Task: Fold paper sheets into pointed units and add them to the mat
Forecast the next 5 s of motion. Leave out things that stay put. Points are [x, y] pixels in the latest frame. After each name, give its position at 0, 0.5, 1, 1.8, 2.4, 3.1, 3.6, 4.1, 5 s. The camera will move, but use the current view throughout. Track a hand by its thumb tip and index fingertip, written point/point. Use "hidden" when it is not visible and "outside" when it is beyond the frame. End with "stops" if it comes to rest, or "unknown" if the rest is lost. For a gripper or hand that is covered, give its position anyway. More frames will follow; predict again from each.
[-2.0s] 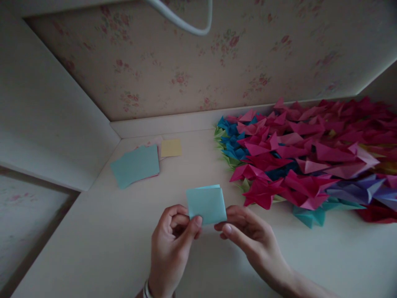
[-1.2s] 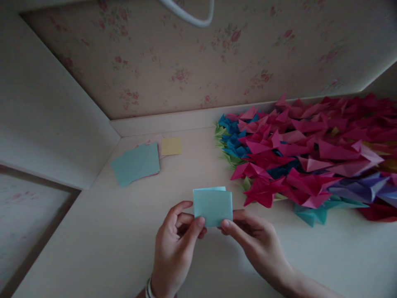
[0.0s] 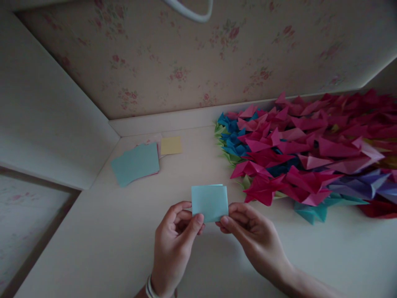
light blue folded paper: [210, 203] [209, 201] [208, 200] [209, 202] [212, 209] [212, 209] [215, 206] [208, 227] [212, 239]
left hand: [201, 214]/[193, 207] [196, 210]/[190, 204] [195, 211]/[189, 208] [198, 211]/[193, 200] [213, 222]/[214, 229] [200, 208]/[202, 209] [209, 218]/[211, 234] [196, 212]/[198, 230] [197, 213]/[203, 210]
right hand: [222, 217]/[223, 216] [217, 221]/[218, 223] [219, 217]/[219, 223] [222, 214]/[218, 207] [219, 213]/[217, 227] [224, 212]/[226, 230] [226, 210]/[225, 231] [210, 236]/[215, 258] [219, 217]/[228, 246]

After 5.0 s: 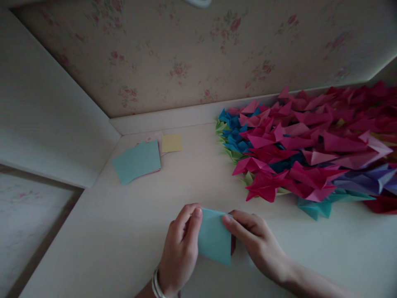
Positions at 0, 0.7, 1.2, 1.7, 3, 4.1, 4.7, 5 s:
light blue folded paper: [215, 235] [224, 217] [222, 217] [224, 217] [224, 217] [211, 207] [203, 198] [204, 197]
left hand: [199, 210]/[205, 207] [216, 236]/[212, 203] [209, 229]/[211, 205] [213, 232]/[216, 207] [214, 229]/[215, 206] [198, 208]/[202, 230] [193, 211]/[192, 209] [207, 222]/[209, 210]
right hand: [221, 213]/[230, 243] [232, 199]/[236, 218] [229, 203]/[227, 222] [228, 202]/[225, 220] [226, 205]/[224, 219] [238, 213]/[234, 191] [226, 224]/[221, 226] [230, 213]/[227, 219]

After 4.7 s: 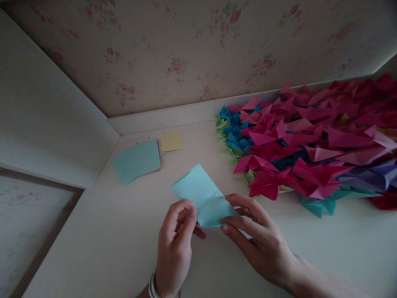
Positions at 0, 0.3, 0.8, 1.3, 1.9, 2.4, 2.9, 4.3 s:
light blue folded paper: [203, 197] [205, 196] [206, 196] [207, 198] [208, 198] [208, 208] [216, 213] [209, 216]
left hand: [194, 211]/[193, 209] [209, 221]/[210, 209] [209, 218]/[212, 213] [210, 219]/[211, 211] [207, 211]/[180, 187] [210, 215]/[213, 230] [216, 221]/[217, 242] [195, 213]/[199, 199]
right hand: [228, 224]/[222, 226] [232, 212]/[229, 219] [229, 209]/[230, 214] [229, 208]/[229, 213] [229, 210]/[226, 205] [227, 211]/[224, 211] [214, 226]/[217, 222] [229, 226]/[229, 198]

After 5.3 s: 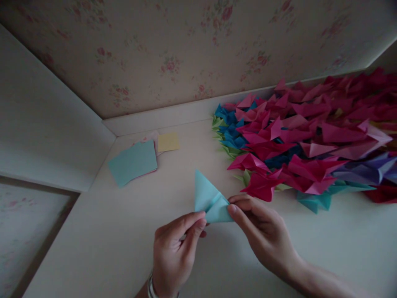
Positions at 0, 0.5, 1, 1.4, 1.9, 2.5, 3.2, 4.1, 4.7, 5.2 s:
light blue folded paper: [210, 201] [213, 204] [214, 204] [215, 204] [214, 203] [213, 206] [214, 209] [214, 209] [212, 205] [214, 208]
left hand: [200, 222]/[207, 216] [204, 220]/[208, 213] [205, 220]/[209, 216] [202, 210]/[201, 198] [205, 216]/[201, 198] [210, 216]/[214, 220] [215, 221]/[217, 235] [214, 219]/[213, 232] [210, 212]/[215, 222] [213, 218]/[215, 233]
right hand: [230, 210]/[230, 219] [230, 210]/[230, 222] [232, 211]/[232, 223] [232, 210]/[237, 222] [232, 207]/[237, 220] [232, 213]/[236, 220] [224, 210]/[222, 203] [214, 224]/[216, 211] [226, 208]/[226, 221] [226, 208]/[231, 220]

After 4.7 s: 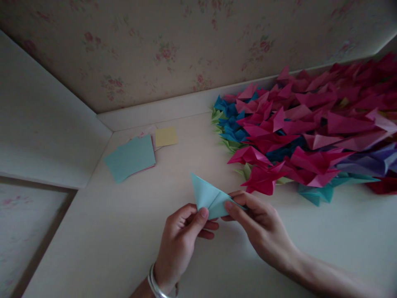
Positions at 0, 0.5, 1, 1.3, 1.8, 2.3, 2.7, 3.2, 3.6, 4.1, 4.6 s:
light blue folded paper: [212, 199] [213, 203] [216, 204] [206, 198] [211, 208] [230, 233] [229, 232] [231, 227] [224, 216] [230, 233] [218, 228]
left hand: [209, 207]/[215, 217] [213, 213]/[215, 228] [213, 214]/[215, 229] [202, 205]/[203, 220] [196, 204]/[195, 222] [216, 221]/[211, 237] [215, 222]/[214, 240] [215, 219]/[214, 237] [207, 206]/[212, 215] [215, 210]/[226, 212] [206, 207]/[207, 204]
right hand: [226, 202]/[226, 216] [226, 202]/[231, 214] [215, 220]/[218, 205] [220, 205]/[220, 201] [233, 202]/[223, 209] [239, 224]/[218, 213] [239, 224]/[222, 221] [236, 213]/[227, 216] [229, 217]/[227, 192] [234, 223]/[223, 198] [235, 216]/[215, 212]

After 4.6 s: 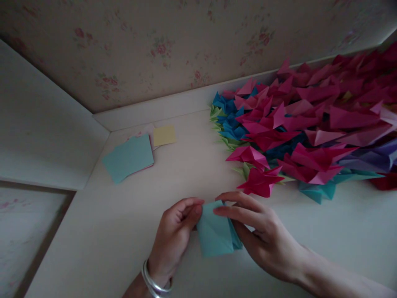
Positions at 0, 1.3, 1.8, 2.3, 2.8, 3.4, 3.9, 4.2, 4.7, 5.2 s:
light blue folded paper: [216, 229] [216, 227] [214, 234] [218, 248] [207, 236] [207, 231] [212, 220] [218, 218] [225, 214] [220, 211]
left hand: [205, 208]/[206, 204] [207, 238]/[217, 214] [215, 244]/[221, 225] [212, 245]/[224, 238] [208, 240]/[210, 233] [213, 249]/[218, 237] [218, 228]/[219, 239] [211, 222]/[220, 226] [214, 225]/[227, 214] [202, 211]/[205, 195]
right hand: [234, 216]/[213, 213] [234, 220]/[216, 214] [223, 248]/[213, 228] [224, 245]/[214, 241] [226, 245]/[219, 232] [227, 245]/[219, 241] [220, 217]/[219, 221] [226, 204]/[226, 214] [231, 196]/[233, 206] [229, 202]/[234, 210]

